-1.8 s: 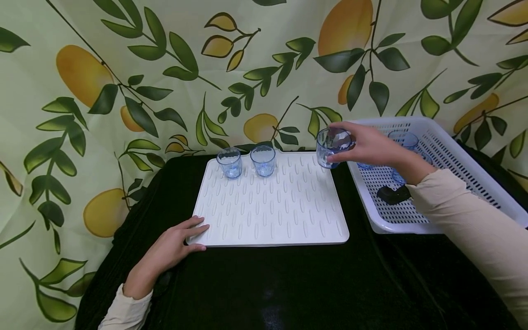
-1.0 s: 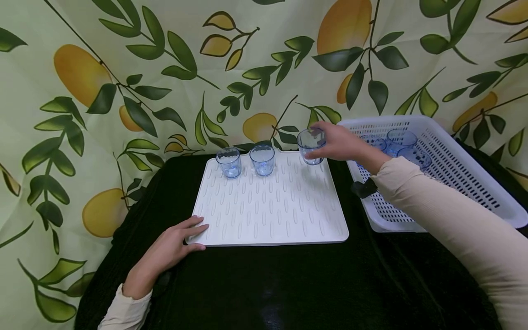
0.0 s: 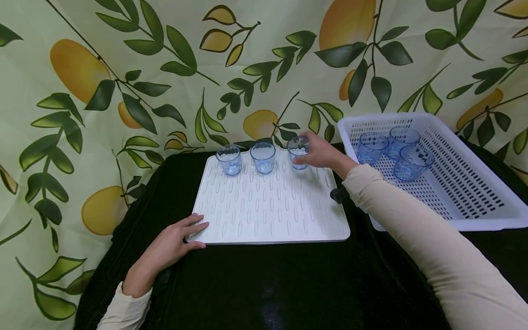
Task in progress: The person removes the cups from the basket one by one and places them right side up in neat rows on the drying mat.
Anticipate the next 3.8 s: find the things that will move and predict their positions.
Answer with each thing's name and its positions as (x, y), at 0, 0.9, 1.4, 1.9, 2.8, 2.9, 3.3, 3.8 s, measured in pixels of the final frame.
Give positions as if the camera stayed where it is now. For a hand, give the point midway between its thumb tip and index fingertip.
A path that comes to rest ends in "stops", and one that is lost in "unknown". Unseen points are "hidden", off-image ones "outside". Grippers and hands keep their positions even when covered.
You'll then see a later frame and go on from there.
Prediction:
right hand: (299, 148) (298, 150) (297, 150) (297, 150) (321, 118) (334, 111) (362, 117) (374, 135)

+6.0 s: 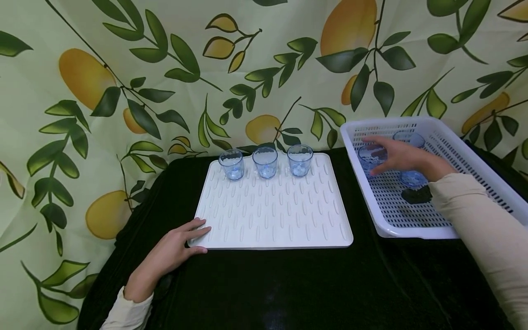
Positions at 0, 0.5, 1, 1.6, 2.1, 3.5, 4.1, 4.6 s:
clear blue cup: (371, 159) (376, 151) (379, 144) (383, 154) (375, 155) (303, 198) (266, 197) (246, 193)
right hand: (370, 158) (375, 149) (378, 141) (380, 149) (372, 148) (299, 196) (262, 196) (243, 189)

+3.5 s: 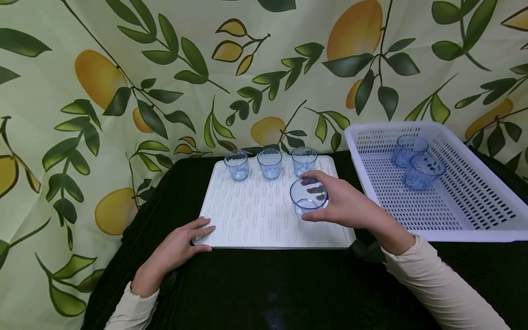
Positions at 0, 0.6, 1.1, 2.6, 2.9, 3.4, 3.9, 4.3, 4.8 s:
clear blue cup: (308, 198) (272, 197) (251, 193) (233, 188) stops
right hand: (304, 197) (267, 196) (248, 189) (240, 186) (254, 193) (301, 193) (377, 181) (405, 174) (421, 176)

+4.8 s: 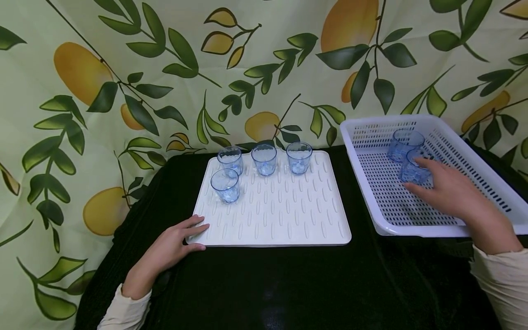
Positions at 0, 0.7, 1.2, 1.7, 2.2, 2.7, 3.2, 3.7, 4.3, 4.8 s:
clear blue cup: (417, 166) (410, 176) (406, 181) (397, 189) (400, 192) (404, 186) stops
right hand: (417, 171) (411, 174) (417, 174) (405, 188) (402, 189) (405, 181) (402, 182) (401, 184) stops

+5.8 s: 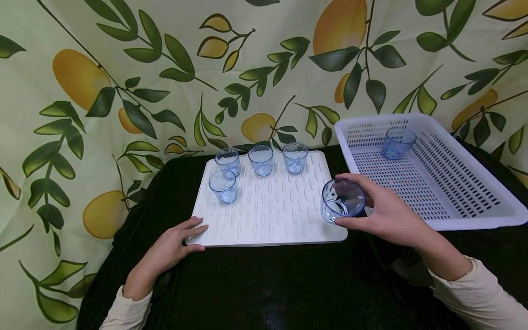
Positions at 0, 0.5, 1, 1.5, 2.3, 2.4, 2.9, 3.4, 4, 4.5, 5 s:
clear blue cup: (342, 201) (317, 208) (305, 203) (283, 195) (267, 190) (265, 189) (260, 187) stops
right hand: (338, 199) (314, 208) (301, 203) (280, 194) (266, 186) (264, 185) (259, 184) (259, 183) (271, 149) (346, 112) (402, 119)

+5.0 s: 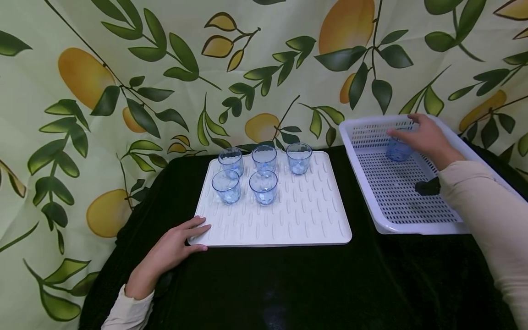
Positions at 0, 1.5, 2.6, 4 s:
clear blue cup: (402, 143) (386, 145) hidden (356, 145)
right hand: (408, 120) (386, 140) unknown

